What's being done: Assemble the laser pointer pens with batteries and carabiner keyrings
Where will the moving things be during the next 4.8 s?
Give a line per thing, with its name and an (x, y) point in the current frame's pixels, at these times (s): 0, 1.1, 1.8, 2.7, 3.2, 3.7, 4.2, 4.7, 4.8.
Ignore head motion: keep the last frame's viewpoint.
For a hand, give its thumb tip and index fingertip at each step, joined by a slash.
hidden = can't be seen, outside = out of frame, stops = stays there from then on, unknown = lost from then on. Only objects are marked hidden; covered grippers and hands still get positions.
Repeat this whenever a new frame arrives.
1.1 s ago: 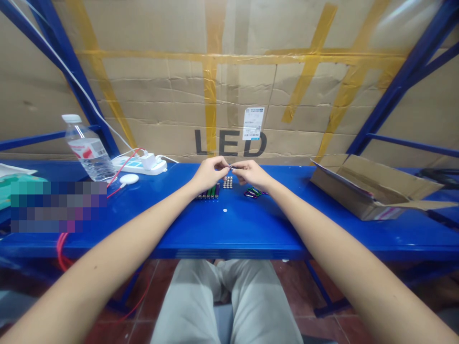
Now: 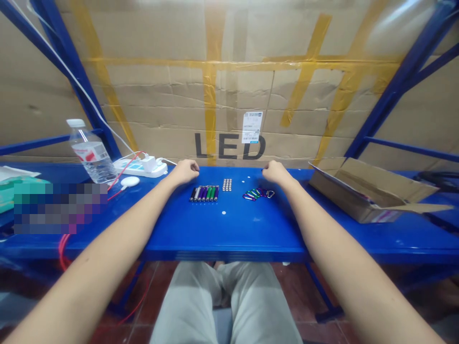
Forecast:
left hand: (196, 174)/(200, 172) (194, 185)/(197, 187) (194, 182)/(196, 184) (193, 180)/(193, 182) (194, 180)/(193, 182) (194, 180)/(194, 182) (194, 180)/(194, 182) (195, 179)/(195, 182) (197, 178)/(199, 179)

